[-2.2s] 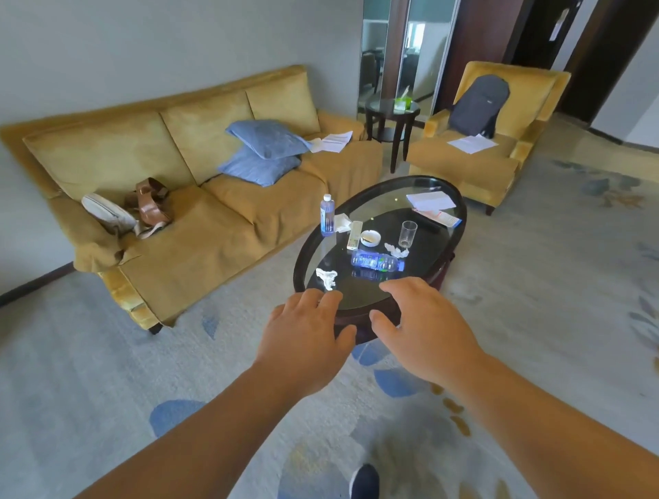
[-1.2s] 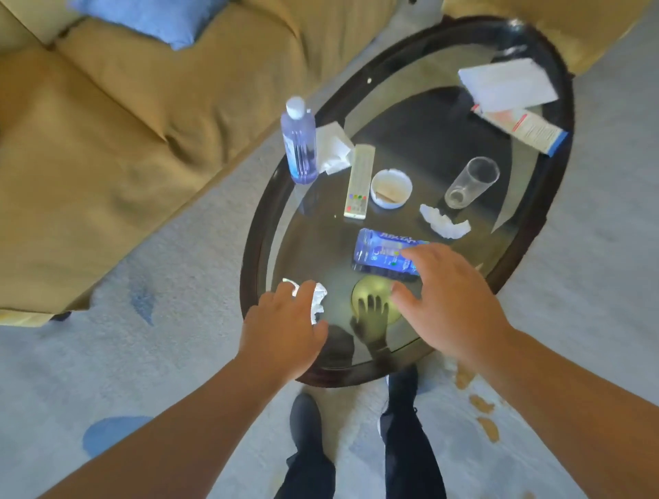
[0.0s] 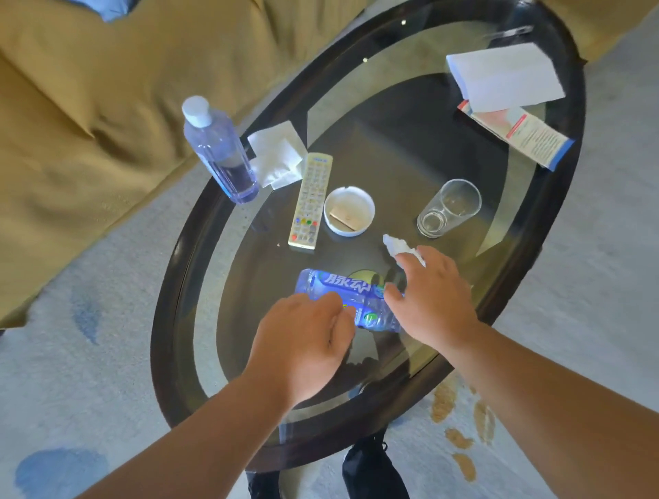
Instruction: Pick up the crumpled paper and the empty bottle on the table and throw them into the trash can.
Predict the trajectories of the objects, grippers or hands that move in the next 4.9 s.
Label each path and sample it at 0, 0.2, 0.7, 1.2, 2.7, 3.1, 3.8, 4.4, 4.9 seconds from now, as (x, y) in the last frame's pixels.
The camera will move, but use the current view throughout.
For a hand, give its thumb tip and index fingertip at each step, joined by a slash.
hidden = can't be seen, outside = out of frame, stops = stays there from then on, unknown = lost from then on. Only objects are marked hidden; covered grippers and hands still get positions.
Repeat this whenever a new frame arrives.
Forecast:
crumpled white tissue: (402, 248) (402, 248) (393, 253) (352, 255) hidden hidden hidden hidden hidden
wide plastic bottle with dark blue label: (352, 298) (352, 298) (352, 298) (352, 298) outside hidden hidden hidden hidden
left hand: (347, 311)/(326, 332) (351, 298)/(346, 312) (353, 281)/(365, 279) (360, 255)/(371, 247) unknown
right hand: (387, 281)/(397, 257) (395, 267)/(393, 240) (402, 248)/(402, 253) (384, 210)/(368, 223) unknown

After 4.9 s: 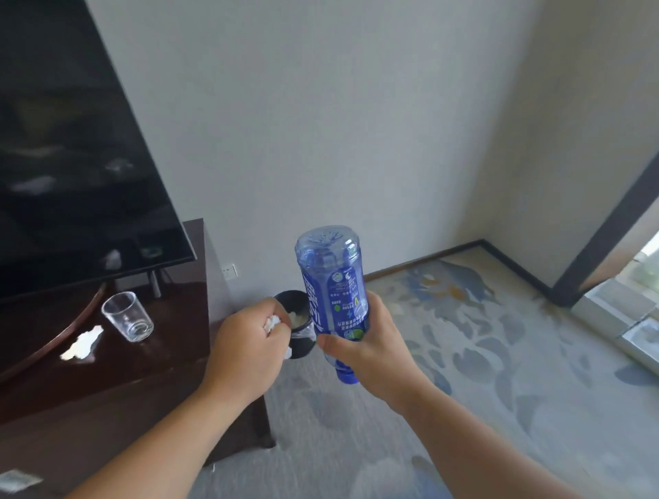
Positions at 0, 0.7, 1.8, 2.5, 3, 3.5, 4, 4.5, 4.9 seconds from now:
crumpled white tissue: (272, 324) (280, 231) hidden hidden hidden hidden hidden hidden hidden
wide plastic bottle with dark blue label: (336, 296) (312, 232) (287, 321) (287, 321) (287, 321) (287, 321) hidden hidden hidden
left hand: (274, 327)/(285, 336) (282, 231)/(286, 228) (282, 282)/(272, 276) (272, 168)/(256, 156) (188, 222)/(151, 207) (17, 305)/outside outside outside outside
right hand: (320, 338)/(342, 297) (307, 230)/(311, 216) (298, 272)/(298, 258) (278, 156)/(270, 147) (216, 205)/(202, 181) (72, 282)/(53, 260) (4, 348)/outside (26, 368)/(40, 344) (65, 359)/(76, 339)

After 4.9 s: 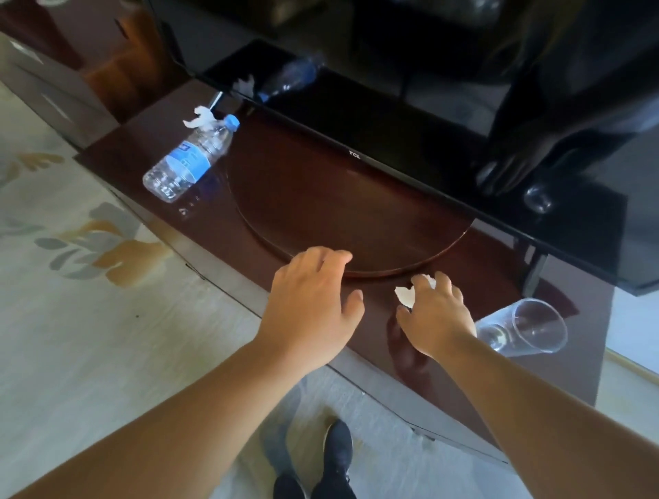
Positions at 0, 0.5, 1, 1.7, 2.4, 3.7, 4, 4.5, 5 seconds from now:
crumpled white tissue: (411, 292) (318, 232) (182, 145) (187, 106) (195, 128) hidden hidden hidden hidden
clear water bottle with light blue cap and label: (189, 159) (189, 159) (189, 159) (189, 159) (189, 159) (153, 122) (76, 52) outside outside
left hand: (357, 286)/(350, 249) (279, 220)/(272, 183) (71, 124)/(87, 99) (152, 94)/(169, 86) (186, 127)/(188, 124) (72, 43)/(77, 38) outside outside outside
right hand: (402, 305)/(417, 281) (338, 235)/(337, 244) (168, 132)/(174, 152) (174, 100)/(179, 111) (186, 120)/(194, 126) (128, 108)/(164, 121) (44, 43)/(87, 46) outside outside

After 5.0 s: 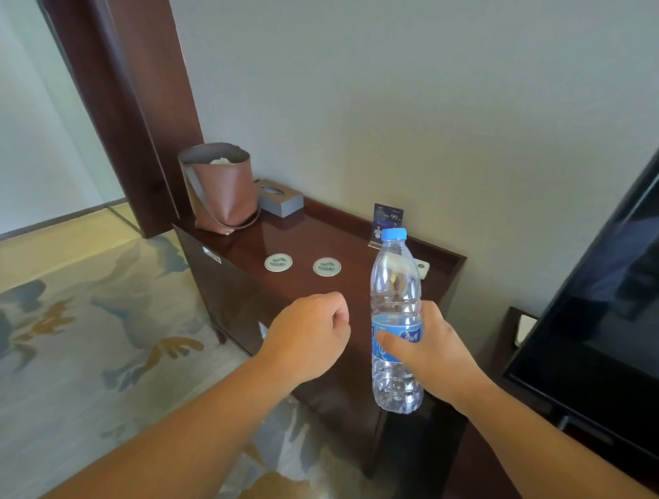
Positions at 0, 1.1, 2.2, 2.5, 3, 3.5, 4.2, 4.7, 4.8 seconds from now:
clear water bottle with light blue cap and label: (396, 324) hidden hidden hidden hidden outside outside outside outside

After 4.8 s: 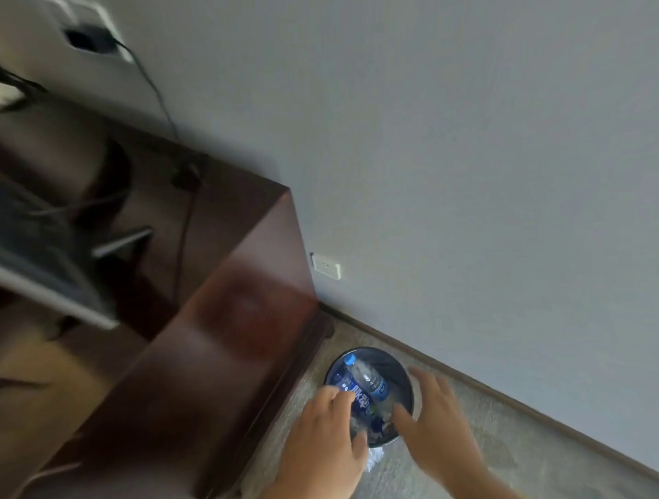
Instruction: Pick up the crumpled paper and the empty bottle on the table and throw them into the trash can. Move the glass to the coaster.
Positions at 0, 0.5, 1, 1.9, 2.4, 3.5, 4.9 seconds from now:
right hand: (393, 402)/(405, 361) (120, 371)/(196, 179) unknown

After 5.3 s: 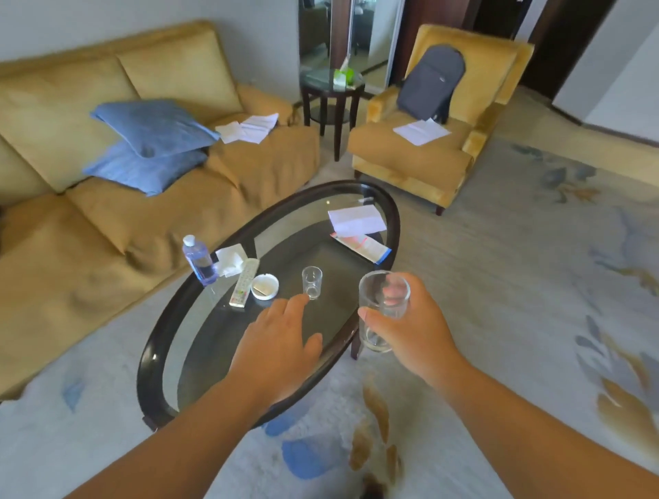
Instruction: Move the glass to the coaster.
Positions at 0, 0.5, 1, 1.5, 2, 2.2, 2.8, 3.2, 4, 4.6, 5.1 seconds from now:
clear drinking glass: (382, 310) (369, 263) (350, 267) (392, 210) outside outside outside outside outside outside outside
clear drinking glass: (312, 282) (312, 282) (312, 279) (355, 220) (610, 126) outside outside outside outside outside outside
left hand: (322, 327)/(308, 291) (322, 291)/(300, 273) (323, 290)/(307, 277) (364, 234)/(355, 221) (611, 152)/(604, 126) outside outside outside outside outside outside
right hand: (362, 310)/(382, 280) (357, 268)/(369, 251) (340, 272)/(351, 260) (379, 217)/(393, 205) outside outside outside outside outside outside outside

